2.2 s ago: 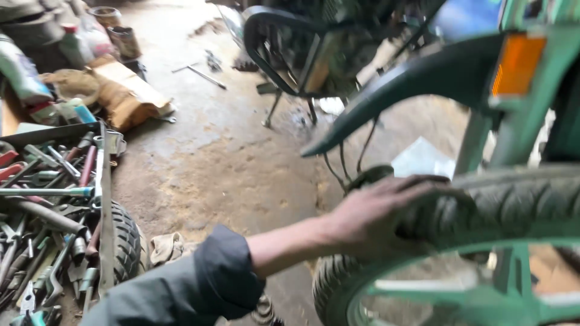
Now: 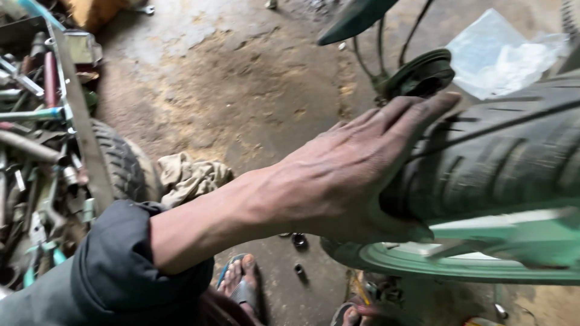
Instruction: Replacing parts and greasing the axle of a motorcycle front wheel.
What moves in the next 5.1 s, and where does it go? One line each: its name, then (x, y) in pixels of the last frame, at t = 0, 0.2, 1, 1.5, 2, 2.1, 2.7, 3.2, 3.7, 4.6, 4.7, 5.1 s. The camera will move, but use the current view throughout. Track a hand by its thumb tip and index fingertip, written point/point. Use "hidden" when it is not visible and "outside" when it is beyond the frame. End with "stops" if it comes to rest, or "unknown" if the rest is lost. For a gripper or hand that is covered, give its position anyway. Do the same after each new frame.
motorcycle front wheel with tire: (498, 213) (482, 215) (526, 226) stops
beige cloth rag: (192, 177) (192, 177) (209, 204) (210, 201) (210, 193) (210, 195) (216, 198) stops
round black axle spacer: (299, 241) (299, 241) (299, 241) (299, 241) (299, 241) (299, 241) (299, 241) (309, 255) (335, 292) (338, 303) stops
small dark greasy rag: hidden hidden outside (394, 314) (418, 304) (421, 303) (413, 314) (429, 317) (437, 305) stops
left hand: (426, 251)/(448, 90) (391, 250)/(416, 112) (203, 195)/(191, 189) (206, 218)/(194, 204) (205, 211)/(202, 188) (205, 204)/(208, 185) (299, 260)/(302, 226) (301, 270)/(309, 239) (315, 302)/(329, 286) (319, 307)/(330, 300) stops

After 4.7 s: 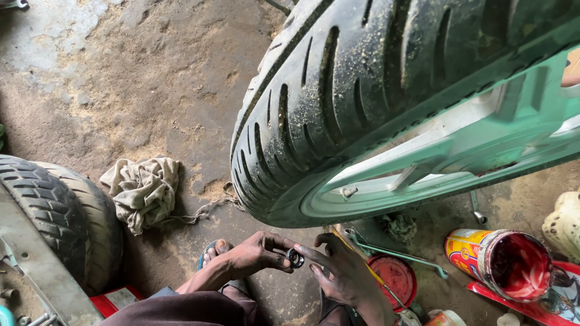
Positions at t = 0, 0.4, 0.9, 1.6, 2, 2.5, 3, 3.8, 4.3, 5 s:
round black axle spacer: (295, 258) (293, 257) (291, 252) (291, 246) (289, 247) (287, 247) (288, 248) (290, 252) (292, 251) (289, 245)
left hand: (287, 263)/(299, 252) (287, 263)/(297, 252) (286, 263)/(296, 246) (285, 258)/(294, 241) (285, 257)/(292, 241) (284, 255)/(289, 240) (283, 258)/(289, 239) (281, 241)/(284, 242) (281, 242)/(284, 239) (278, 239)/(279, 235)
right hand: (313, 270)/(296, 246) (311, 271)/(298, 247) (305, 275)/(298, 249) (308, 273)/(304, 242) (301, 278)/(298, 243) (304, 282)/(296, 245) (305, 276)/(302, 243) (302, 275)/(296, 245) stops

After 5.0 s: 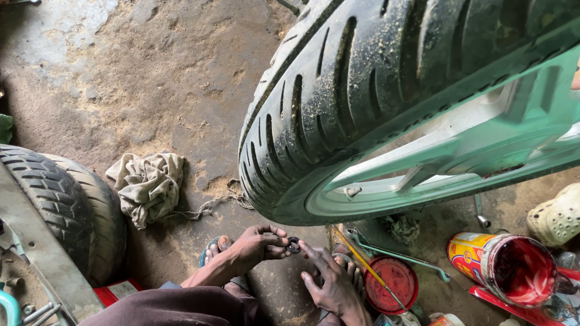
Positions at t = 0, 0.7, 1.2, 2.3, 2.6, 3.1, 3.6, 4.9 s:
left hand: (281, 238)/(282, 234) (286, 245)/(287, 240) (283, 241)/(284, 235) (282, 234)/(284, 230) (283, 234)/(284, 231) (283, 236)/(287, 231) (283, 238)/(286, 230) (286, 239)/(294, 240)
right hand: (303, 277)/(301, 242) (311, 272)/(299, 246) (306, 275)/(301, 246) (305, 273)/(305, 243) (303, 272)/(303, 237) (299, 273)/(303, 234) (293, 279)/(298, 239) (320, 263)/(304, 240)

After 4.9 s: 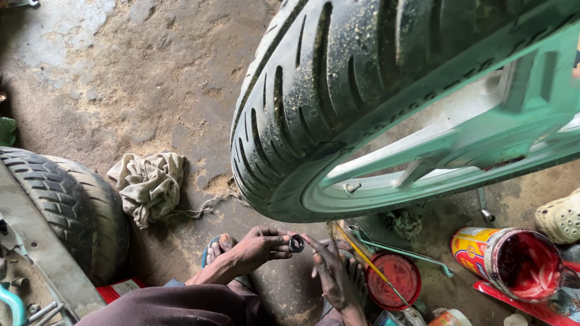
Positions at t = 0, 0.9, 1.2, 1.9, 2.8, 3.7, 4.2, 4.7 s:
right hand: (320, 259)/(304, 237) (310, 261)/(305, 232) (302, 266)/(299, 235) (322, 269)/(302, 243) (314, 260)/(304, 234) (313, 277)/(301, 248) (304, 270)/(302, 238) (384, 237)/(390, 227)

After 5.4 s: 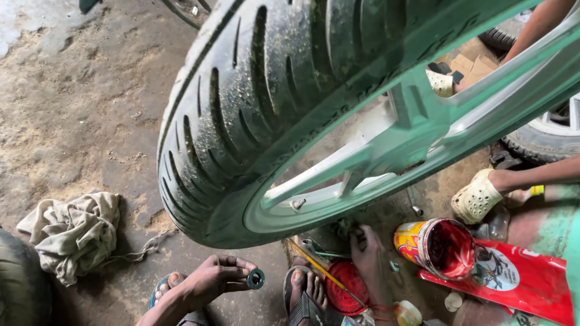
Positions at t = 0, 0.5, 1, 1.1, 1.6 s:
round black axle spacer: (256, 279) (262, 290) (306, 302) (314, 301) (318, 285)
left hand: (247, 269)/(254, 270) (254, 279)/(260, 278) (299, 325)/(308, 312) (306, 300)/(316, 286) (304, 282)/(318, 261)
right hand: (353, 236)/(360, 225) (346, 243)/(348, 229) (350, 237)/(366, 216) (368, 232)/(387, 208) (390, 208)/(418, 182)

